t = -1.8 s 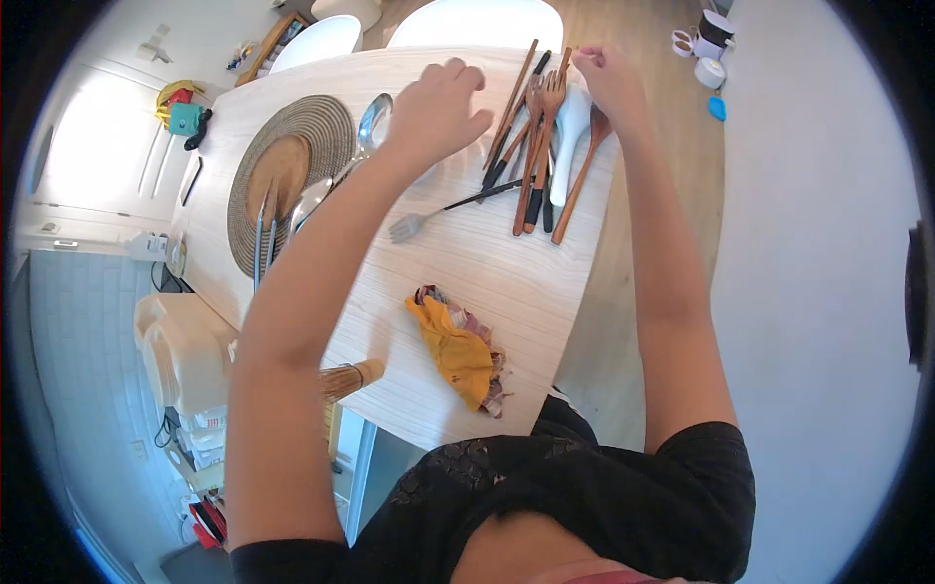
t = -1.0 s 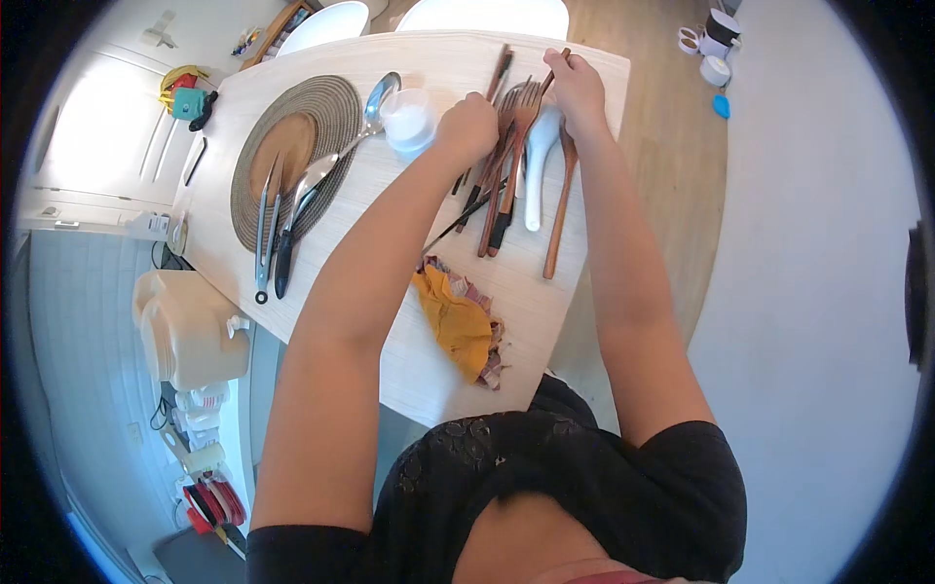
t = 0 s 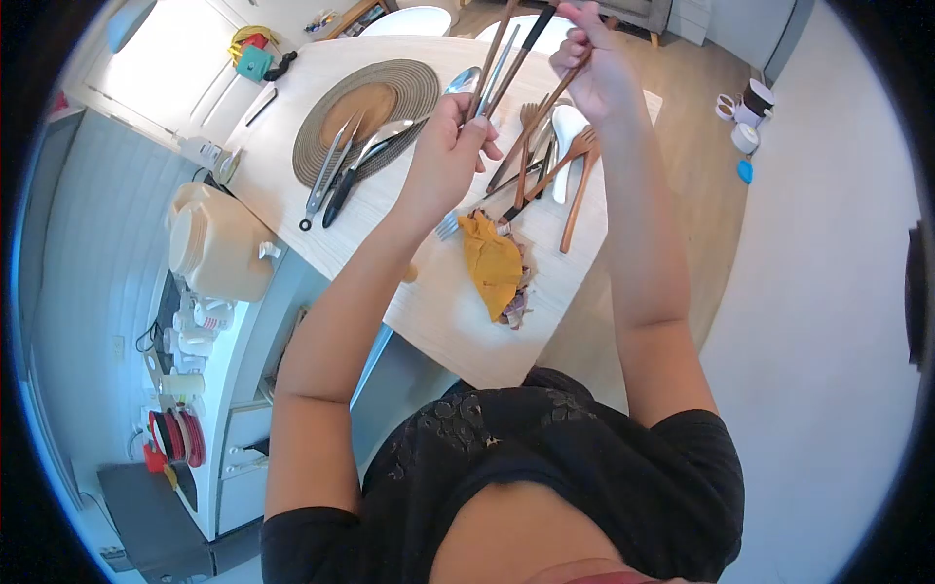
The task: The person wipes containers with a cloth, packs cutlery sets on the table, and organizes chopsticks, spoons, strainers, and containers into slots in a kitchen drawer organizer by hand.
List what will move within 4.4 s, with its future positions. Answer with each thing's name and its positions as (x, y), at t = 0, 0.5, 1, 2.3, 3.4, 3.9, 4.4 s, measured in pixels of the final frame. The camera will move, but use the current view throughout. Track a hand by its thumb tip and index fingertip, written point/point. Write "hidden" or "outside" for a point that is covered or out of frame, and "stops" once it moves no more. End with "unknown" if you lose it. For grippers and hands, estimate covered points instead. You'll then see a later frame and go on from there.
bundle of wooden and black chopsticks: (494, 76) (418, 165) (371, 314) (371, 262) (315, 274) (305, 267) (273, 311)
left hand: (483, 118)/(486, 111) (424, 191)/(438, 180) (386, 294)/(395, 281) (399, 251)/(393, 241) (307, 264)/(311, 250) (306, 273)/(290, 227) (203, 337)/(228, 265)
right hand: (581, 15)/(566, 10) (483, 16)/(482, 37) (419, 288)/(407, 241) (424, 171)/(409, 164) (395, 342)/(380, 274) (385, 335)/(380, 313) (342, 361)/(347, 357)

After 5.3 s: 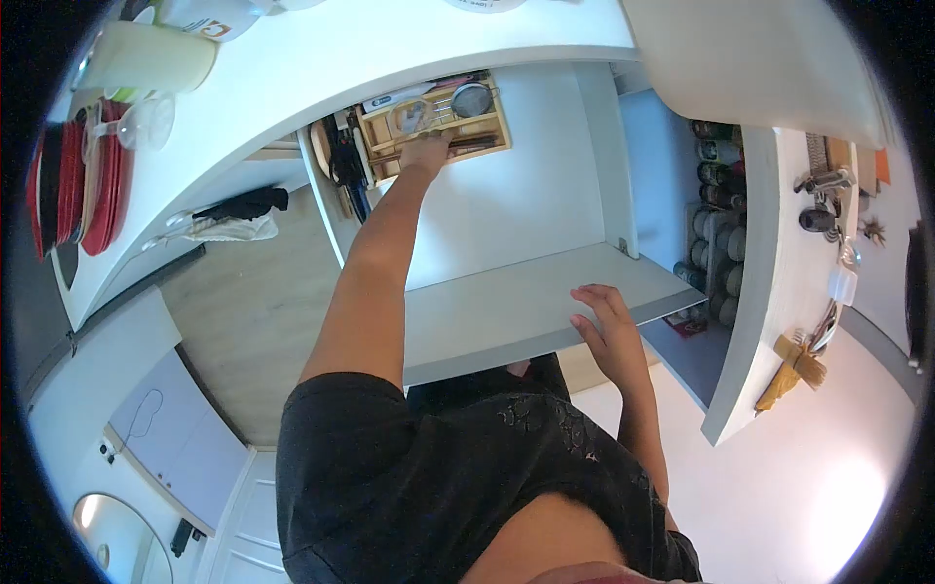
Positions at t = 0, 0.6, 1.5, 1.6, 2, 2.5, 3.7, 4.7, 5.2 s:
wooden fork with black handle: (810, 347) (810, 347) (810, 347) (810, 347) (810, 347) (815, 353) (828, 367) (819, 373) (834, 360)
wooden spoon: (806, 379) (806, 379) (806, 379) (806, 379) (806, 379) (806, 379) (806, 379) (818, 385) (841, 368)
left hand: (447, 154)/(443, 140) (446, 156)/(454, 140) (462, 159)/(457, 149) (461, 157)/(458, 148) (597, 217)/(605, 200) (822, 459)/(826, 458) (842, 375)/(835, 370) (837, 384)/(831, 382) (846, 380)/(842, 369)
right hand: (575, 320)/(577, 295) (566, 305)/(568, 283) (568, 304)/(570, 286) (571, 308)/(573, 291) (768, 437)/(771, 431) (816, 349)/(811, 351) (846, 380)/(836, 375) (823, 399)/(816, 391) (815, 348)/(815, 350)

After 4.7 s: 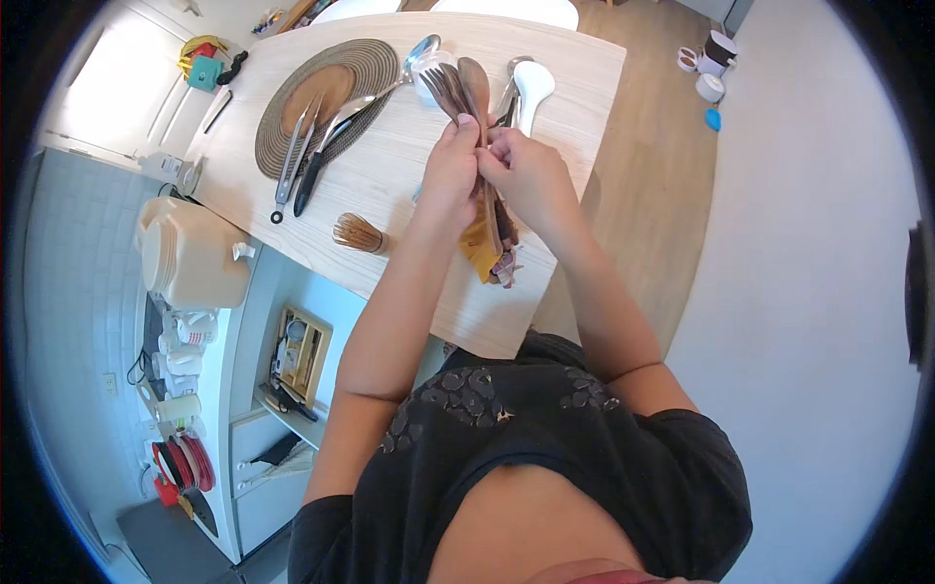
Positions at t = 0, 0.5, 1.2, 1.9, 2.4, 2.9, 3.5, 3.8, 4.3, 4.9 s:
brown wooden fork: (467, 146) (435, 124) (492, 91) (508, 87) (481, 77) (485, 68) (191, 357) (264, 384) (303, 362) (315, 357)
wooden fork with black handle: (476, 149) (444, 126) (501, 91) (516, 86) (490, 79) (484, 80) (195, 368) (262, 390) (294, 367) (306, 360)
wooden spoon: (485, 153) (445, 112) (498, 87) (516, 77) (492, 71) (492, 67) (189, 361) (262, 384) (301, 362) (314, 355)
white plastic rice spoons: (532, 91) (534, 92) (586, 80) (554, 68) (575, 54) (580, 45) (500, 115) (577, 105) (304, 387) (298, 383)
metal fork with black handle: (484, 155) (484, 155) (484, 155) (484, 155) (484, 155) (484, 155) (491, 141) (436, 224) (341, 394) (323, 396)
metal spoon: (510, 85) (510, 85) (510, 85) (532, 92) (529, 80) (512, 88) (211, 359) (264, 386) (293, 364) (305, 361)
left hand: (467, 115)/(491, 118) (463, 91)/(461, 99) (523, 95)/(501, 98) (532, 82)/(523, 91) (517, 65)/(515, 67) (527, 60)/(516, 67) (193, 326)/(199, 316) (271, 388)/(266, 387) (298, 362)/(301, 359) (312, 357)/(310, 352)
right hand: (478, 152)/(492, 158) (521, 120)/(545, 111) (568, 95)/(571, 100) (531, 84)/(532, 86) (545, 63)/(542, 67) (534, 65)/(532, 63) (511, 154)/(518, 141) (541, 159)/(543, 149) (312, 421)/(318, 413) (305, 417)/(312, 415)

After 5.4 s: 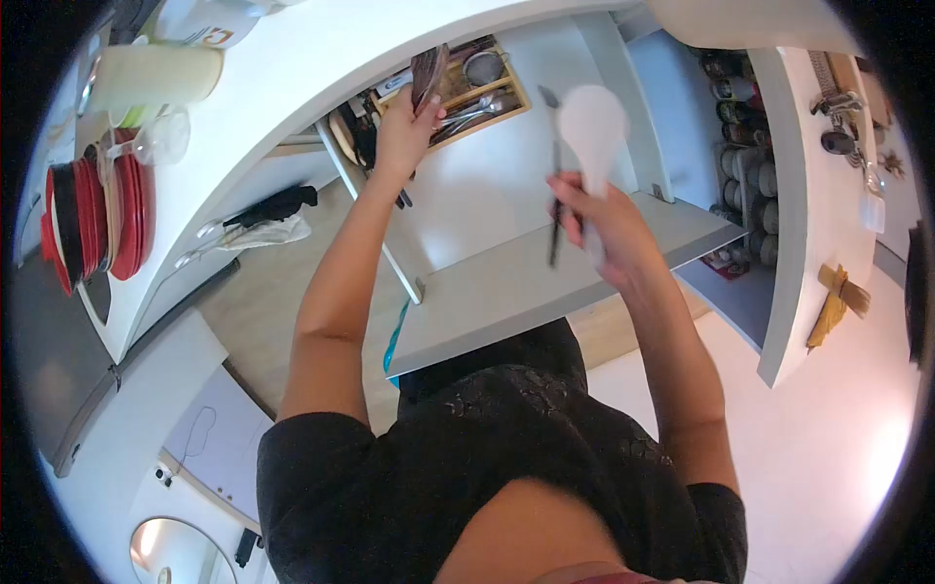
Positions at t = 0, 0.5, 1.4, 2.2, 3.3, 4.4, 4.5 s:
brown wooden fork: (412, 120) (343, 205) (453, 121) (467, 131) (442, 115) hidden hidden
wooden fork with black handle: (413, 123) (345, 205) (456, 124) (471, 133) (443, 119) hidden hidden
wooden spoon: (409, 120) (338, 218) (452, 125) (461, 141) (380, 163) (472, 119) (470, 119)
white plastic rice spoons: (593, 153) (494, 117) (569, 111) (527, 75) (521, 67) (562, 85) (559, 86)
metal fork with black handle: (557, 178) (462, 130) hidden hidden hidden hidden hidden
left hand: (437, 99)/(432, 97) (358, 208)/(360, 195) (477, 121)/(473, 118) (485, 124)/(493, 140) (380, 153)/(383, 154) (455, 124)/(454, 117) (453, 125)/(453, 118)
right hand: (558, 187)/(552, 188) (457, 126)/(463, 127) (542, 124)/(544, 130) (512, 109)/(515, 104) (493, 92)/(509, 94) (540, 90)/(541, 100) (548, 93)/(538, 103)

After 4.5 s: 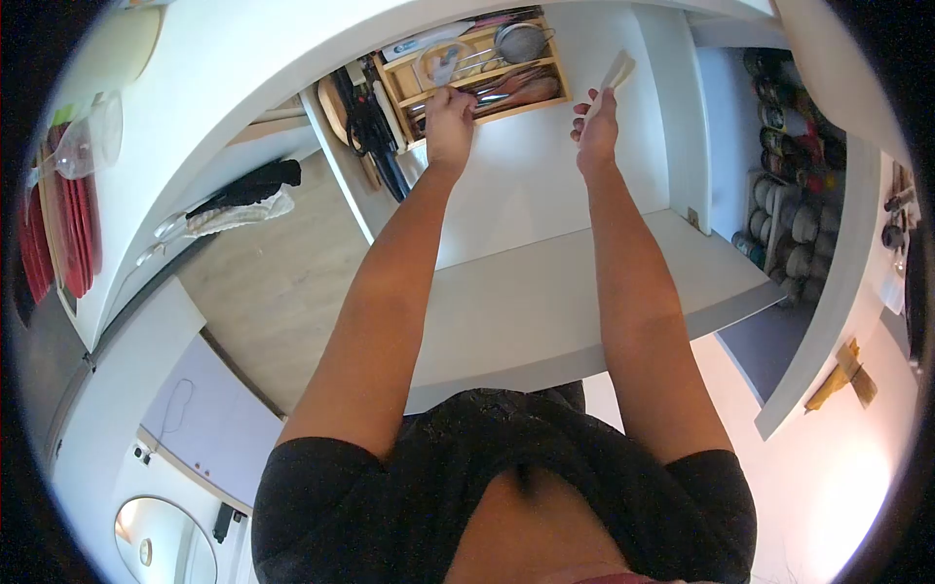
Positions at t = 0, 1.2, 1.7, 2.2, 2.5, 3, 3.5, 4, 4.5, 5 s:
white plastic rice spoons: (614, 82) (507, 97) (479, 97) (477, 94) (479, 95) (479, 95) (471, 101) (465, 60) (454, 66) (468, 66)
left hand: (475, 108)/(476, 99) (474, 191)/(478, 164) (454, 176)/(456, 160) (449, 146)/(438, 106) (451, 157)/(442, 118) (456, 253)/(461, 231) (444, 273)/(447, 247) (436, 279)/(436, 256) stops
right hand: (600, 88)/(583, 96) (541, 94)/(542, 86) (504, 98)/(519, 74) (518, 99)/(528, 67) (560, 92)/(568, 81) (547, 108)/(549, 99) (507, 93)/(494, 63) (502, 50)/(486, 32) (490, 59)/(472, 38) (508, 55)/(494, 34)

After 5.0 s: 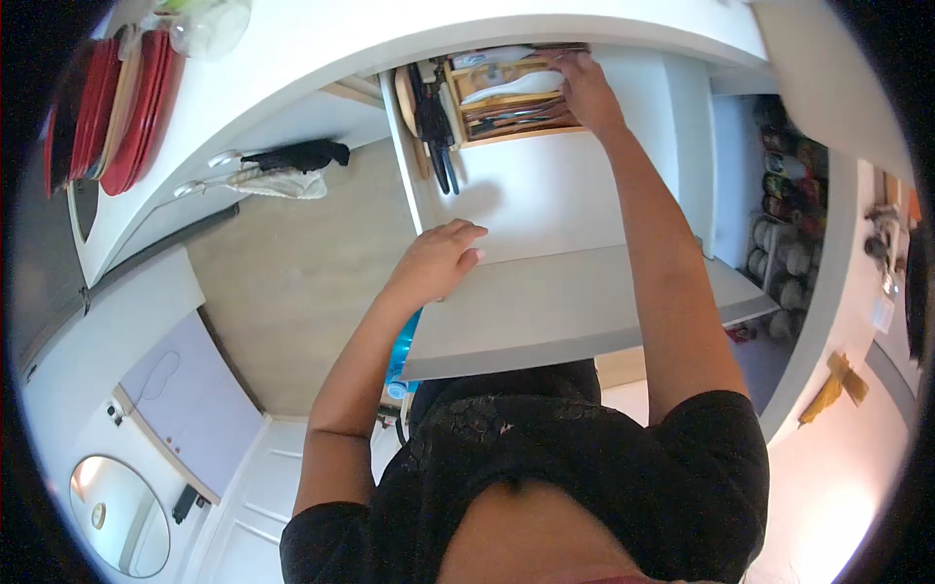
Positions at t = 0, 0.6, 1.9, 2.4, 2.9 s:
translucent plastic container: (882, 314) (882, 314) hidden (775, 380) (673, 235)
left hand: (476, 255)/(480, 234) (548, 260)/(558, 239) (843, 348)/(840, 337) (585, 147)/(578, 142) (553, 87)/(552, 80)
right hand: (562, 81)/(554, 62) (722, 295)/(736, 264) unknown

